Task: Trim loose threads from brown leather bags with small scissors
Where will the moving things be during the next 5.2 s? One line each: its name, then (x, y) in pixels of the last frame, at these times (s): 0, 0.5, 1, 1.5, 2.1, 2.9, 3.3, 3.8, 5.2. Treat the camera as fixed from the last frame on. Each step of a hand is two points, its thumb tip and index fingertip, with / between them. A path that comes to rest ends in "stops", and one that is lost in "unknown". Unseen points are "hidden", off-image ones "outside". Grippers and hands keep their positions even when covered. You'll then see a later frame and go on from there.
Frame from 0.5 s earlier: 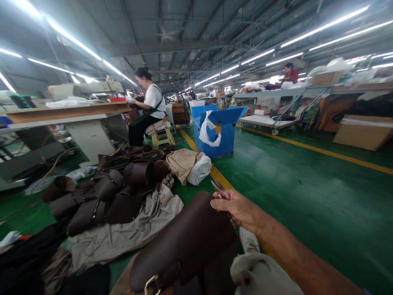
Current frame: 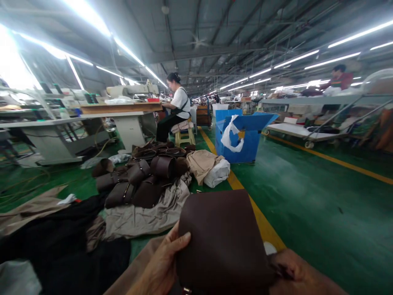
brown leather bag: (221, 242) (236, 255) (236, 244) (233, 238) (225, 257) (222, 250) (202, 216) (199, 207) (198, 220)
small thread scissors: (266, 216) (285, 239) (283, 254) (282, 268) (221, 243) (241, 209) (209, 219) (199, 221) (216, 216)
left hand: (192, 235)/(194, 216) (203, 251)/(212, 233) (200, 238)/(204, 234) (196, 234)/(202, 235) (207, 248)/(209, 246) (196, 234)/(200, 231) (183, 229)/(185, 223) (181, 230)/(182, 223) (179, 223)/(180, 213)
right hand: (268, 291)/(273, 293) (261, 240)/(258, 236) (259, 253)/(267, 263) (260, 270)/(255, 260) (216, 241)/(215, 247) (230, 210)/(235, 216) (211, 222)/(208, 216) (199, 222)/(194, 210) (201, 218)/(203, 206)

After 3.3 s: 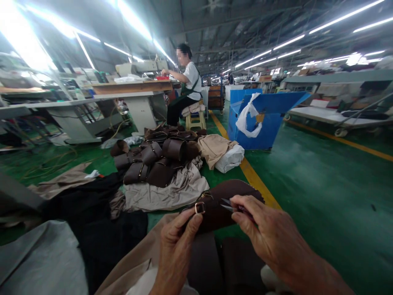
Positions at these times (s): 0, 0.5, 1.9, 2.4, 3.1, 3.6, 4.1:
brown leather bag: (224, 203) (221, 193) (219, 207) (220, 196) (223, 192) (223, 193) (228, 194)
small thread scissors: (233, 207) (221, 209) (242, 205) (230, 200) (233, 207) (237, 206) (237, 214)
left hand: (202, 216)/(203, 209) (200, 218)/(200, 210) (196, 209)/(196, 198) (200, 214)/(201, 204) (202, 221)/(205, 211) (204, 223)/(207, 211) (210, 227)/(214, 213)
right hand: (235, 212)/(231, 204) (221, 211)/(213, 196) (223, 206)/(224, 192) (230, 205)/(231, 206) (231, 210)/(234, 212) (233, 206)/(238, 213) (222, 218)/(216, 208)

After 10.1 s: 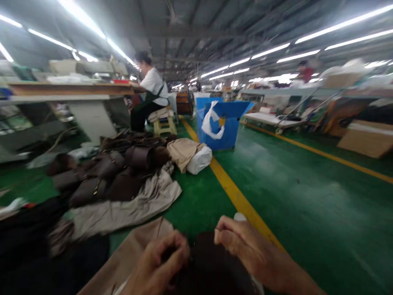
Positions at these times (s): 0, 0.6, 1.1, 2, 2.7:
small thread scissors: hidden (200, 253) (198, 250) (198, 244) (196, 248)
right hand: (211, 236)/(214, 252) (202, 258)/(204, 258) (199, 255)/(202, 254) (200, 246)/(202, 252) (199, 252)/(201, 251)

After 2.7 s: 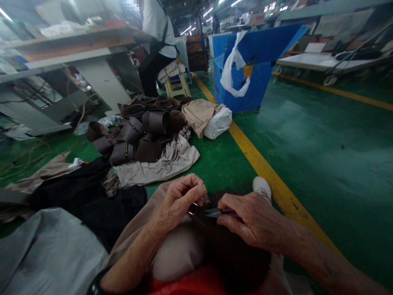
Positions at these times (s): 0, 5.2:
brown leather bag: (227, 242) (160, 149)
left hand: (205, 186)/(202, 195) (141, 153)/(144, 152)

